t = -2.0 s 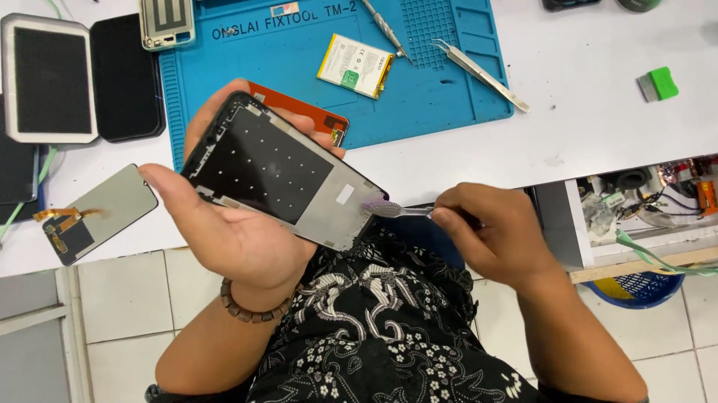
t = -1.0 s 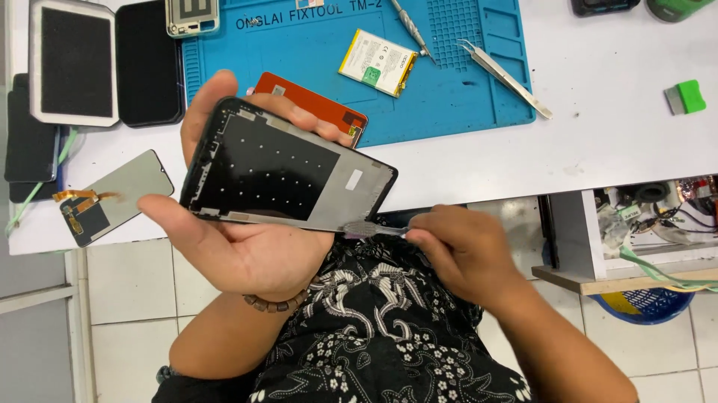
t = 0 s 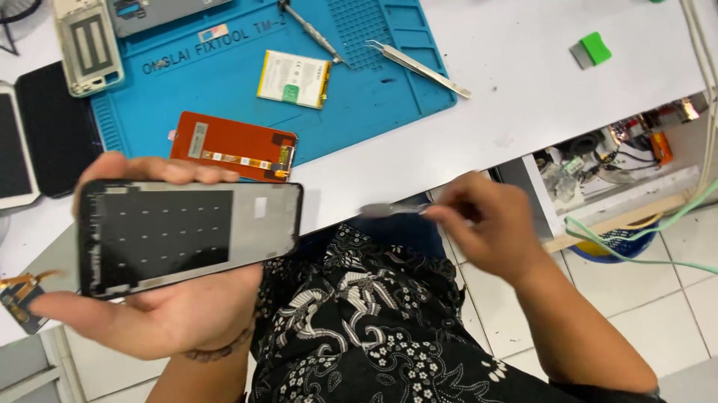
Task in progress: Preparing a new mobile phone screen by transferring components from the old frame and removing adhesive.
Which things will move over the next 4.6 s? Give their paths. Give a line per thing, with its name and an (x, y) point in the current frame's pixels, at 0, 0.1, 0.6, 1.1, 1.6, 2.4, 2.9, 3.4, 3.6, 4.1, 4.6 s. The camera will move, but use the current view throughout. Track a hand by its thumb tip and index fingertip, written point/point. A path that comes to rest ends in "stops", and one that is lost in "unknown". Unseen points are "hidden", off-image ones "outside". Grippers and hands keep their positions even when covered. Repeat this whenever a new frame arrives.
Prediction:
black and silver phone frame: (188, 235) (190, 230) (142, 216) (45, 189) outside (53, 10) (100, 36) (115, 36) (93, 22) outside outside
new red-backed LCD screen: (233, 147) (233, 147) (233, 147) (233, 147) (212, 143) outside outside outside outside outside outside
clear toothbrush with purple bristles: (411, 208) (510, 177) (608, 185) hidden hidden hidden hidden hidden hidden hidden hidden
left hand: (56, 304)/(125, 157) (61, 283)/(124, 142) outside/(108, 134) outside/(21, 97) outside outside outside outside outside outside outside
right hand: (430, 210)/(441, 206) (524, 182)/(519, 174) (632, 196)/(633, 187) (412, 162)/(408, 145) (243, 185)/(228, 112) outside outside outside outside outside (225, 19)/outside

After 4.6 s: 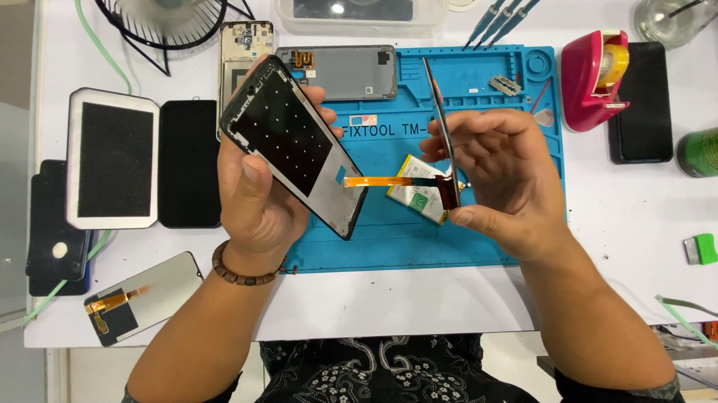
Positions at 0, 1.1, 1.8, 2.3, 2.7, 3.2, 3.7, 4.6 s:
black and silver phone frame: (295, 148) (364, 168) (363, 167) (362, 166) (361, 164) (363, 162) (363, 179) (349, 181)
new red-backed LCD screen: (442, 134) (390, 152) (377, 159) (376, 162) (371, 164) (370, 164) (364, 178) (349, 181)
left hand: (253, 160)/(273, 76) (370, 187)/(343, 97) (372, 183)/(346, 99) (371, 184)/(349, 100) (374, 189)/(354, 101) (366, 199)/(350, 97) (336, 171)/(340, 116) (302, 150)/(318, 109)
right hand: (459, 218)/(472, 132) (394, 220)/(407, 151) (389, 226)/(399, 160) (386, 231)/(392, 166) (385, 231)/(384, 159) (373, 234)/(378, 162) (371, 221)/(377, 172) (471, 170)/(487, 174)

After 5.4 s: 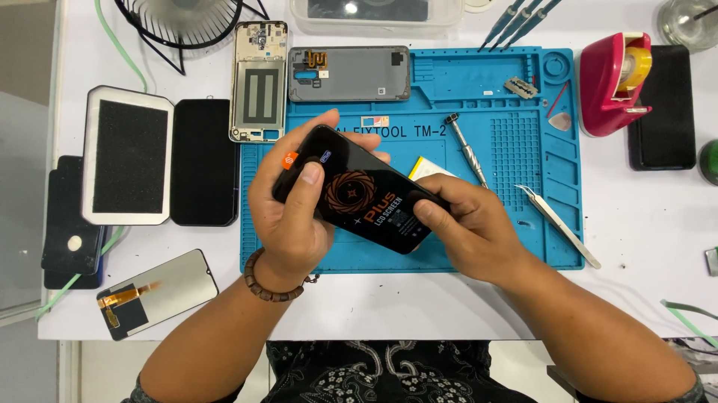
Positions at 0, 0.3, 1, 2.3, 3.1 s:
black and silver phone frame: (361, 189) (383, 171) (375, 160) (417, 185) (411, 182)
new red-backed LCD screen: (361, 189) (382, 177) (372, 169) (411, 188) (406, 185)
left hand: (316, 166)/(334, 120) (331, 156)/(290, 102) (368, 195)/(346, 120) (420, 233)/(405, 183) (420, 230)/(403, 179)
right hand: (419, 205)/(400, 209) (437, 211)/(430, 187) (402, 227)/(413, 190) (431, 229)/(439, 209) (426, 214)/(420, 197)

